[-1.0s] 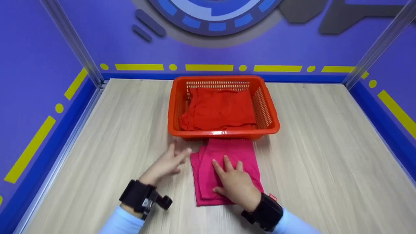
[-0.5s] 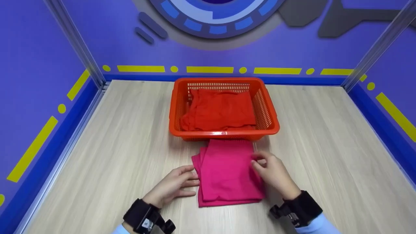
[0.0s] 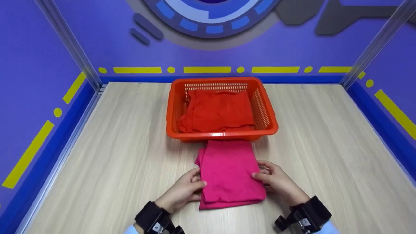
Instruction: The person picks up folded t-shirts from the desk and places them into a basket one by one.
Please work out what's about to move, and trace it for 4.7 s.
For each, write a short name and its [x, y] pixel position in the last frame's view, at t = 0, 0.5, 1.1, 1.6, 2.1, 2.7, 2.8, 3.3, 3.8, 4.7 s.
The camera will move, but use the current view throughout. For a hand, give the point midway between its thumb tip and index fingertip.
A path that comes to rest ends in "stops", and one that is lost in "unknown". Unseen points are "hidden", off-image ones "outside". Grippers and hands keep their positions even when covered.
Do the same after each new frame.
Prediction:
folded pink t-shirt: [230, 174] [230, 174] [230, 174] [231, 176] [231, 178] [230, 160] [228, 152] [225, 125] [220, 116] [217, 108]
left hand: [207, 177] [213, 177] [212, 177] [212, 178] [216, 175] [207, 161] [205, 153] [203, 129] [200, 120] [200, 112]
right hand: [255, 170] [250, 168] [250, 166] [251, 168] [250, 166] [255, 146] [256, 141] [250, 123] [244, 112] [236, 109]

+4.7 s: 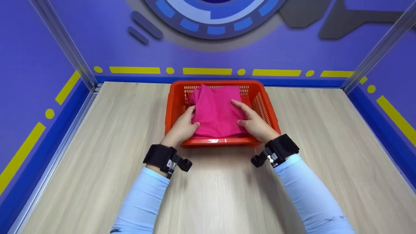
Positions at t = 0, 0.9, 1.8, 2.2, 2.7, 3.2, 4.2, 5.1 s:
left hand: [200, 116] [197, 117] [197, 122] stops

